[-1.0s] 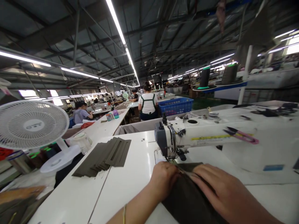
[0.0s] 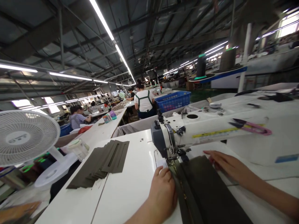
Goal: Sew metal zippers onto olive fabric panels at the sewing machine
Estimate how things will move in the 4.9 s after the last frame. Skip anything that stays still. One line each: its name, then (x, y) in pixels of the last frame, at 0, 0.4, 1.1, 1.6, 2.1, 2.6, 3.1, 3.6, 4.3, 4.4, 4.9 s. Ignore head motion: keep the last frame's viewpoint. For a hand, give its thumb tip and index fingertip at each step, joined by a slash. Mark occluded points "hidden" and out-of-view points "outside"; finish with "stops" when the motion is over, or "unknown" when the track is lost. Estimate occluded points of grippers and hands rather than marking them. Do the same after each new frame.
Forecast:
olive fabric panel with metal zipper: (203, 193) (205, 190) (207, 196) (203, 192) (202, 185) (203, 182) (202, 178) (204, 179) (198, 172) (197, 171) (193, 168)
left hand: (175, 189)/(178, 185) (174, 182)/(177, 184) (177, 177)/(181, 174) (178, 176)/(181, 175) (177, 184)/(181, 180) (180, 183)/(182, 181) (175, 180)/(179, 177) (181, 189)/(182, 186) (178, 183)/(180, 180) (178, 182)/(179, 179) (171, 176)/(175, 175)
right hand: (207, 155)/(203, 160) (202, 152)/(199, 156) (185, 175)/(175, 168) (185, 175)/(174, 169) (190, 187)/(184, 186) (188, 188)/(177, 175) (189, 191)/(177, 178) (191, 204)/(186, 207) (182, 174)/(174, 165) (182, 172)/(174, 164) (178, 165)/(175, 162)

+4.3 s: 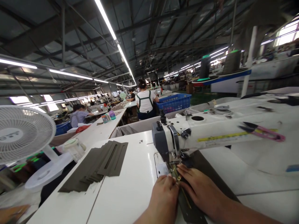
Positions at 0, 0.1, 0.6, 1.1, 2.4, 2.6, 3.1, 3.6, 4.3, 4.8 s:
olive fabric panel with metal zipper: (202, 179) (200, 178) (195, 175) (193, 177) (192, 164) (197, 172) (196, 169) (196, 165) (197, 164) (197, 162)
left hand: (180, 191)/(182, 188) (179, 189)/(181, 186) (172, 183)/(176, 181) (169, 183)/(174, 183) (174, 183)/(173, 180) (174, 187)/(177, 186) (174, 181)/(177, 185) (173, 182)/(176, 179) (175, 178)/(178, 181) (174, 176)/(176, 178)
right hand: (184, 181)/(175, 170) (184, 178)/(175, 169) (179, 170)/(177, 167) unknown

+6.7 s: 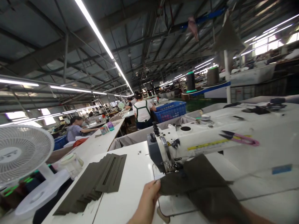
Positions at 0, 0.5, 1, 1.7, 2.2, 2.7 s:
olive fabric panel with metal zipper: (201, 185) (203, 193) (206, 199) (210, 211) (204, 207) (204, 202)

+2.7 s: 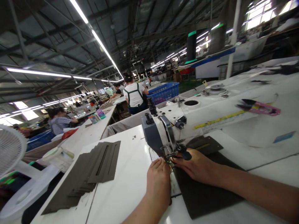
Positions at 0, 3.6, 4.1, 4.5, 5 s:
olive fabric panel with metal zipper: hidden hidden hidden outside (251, 218)

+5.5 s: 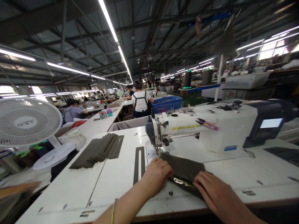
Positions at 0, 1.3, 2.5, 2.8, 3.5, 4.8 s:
olive fabric panel with metal zipper: (183, 171) (193, 179) (195, 178) (193, 177) (184, 172) (185, 174)
slotted olive fabric strip: (140, 164) (140, 164) (140, 164) (140, 164) (148, 182) (165, 180)
left hand: (171, 173)/(171, 174) (185, 194)/(171, 158) (177, 178)/(174, 172) (178, 183)/(179, 180) (147, 200)/(154, 185) (160, 168)/(164, 166)
right hand: (196, 185)/(196, 192) (198, 158)/(200, 160) (179, 174)/(172, 162) (179, 174)/(171, 163) (168, 169)/(159, 159) (170, 171)/(162, 159)

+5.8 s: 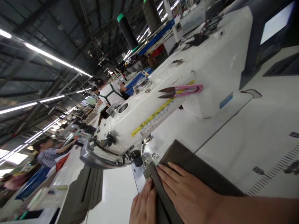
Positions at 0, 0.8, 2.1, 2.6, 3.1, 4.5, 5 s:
olive fabric panel with metal zipper: (192, 180) (181, 182) (171, 168) (173, 169) (177, 174) (176, 171) (170, 162)
slotted olive fabric strip: (161, 199) (166, 200) (161, 183) (161, 185) (165, 188) (159, 182) (156, 175)
right hand: (163, 203)/(155, 179) (170, 193)/(147, 185) (168, 181)/(147, 174) (164, 180)/(143, 173) (159, 175)/(144, 166) (172, 210)/(162, 211) unknown

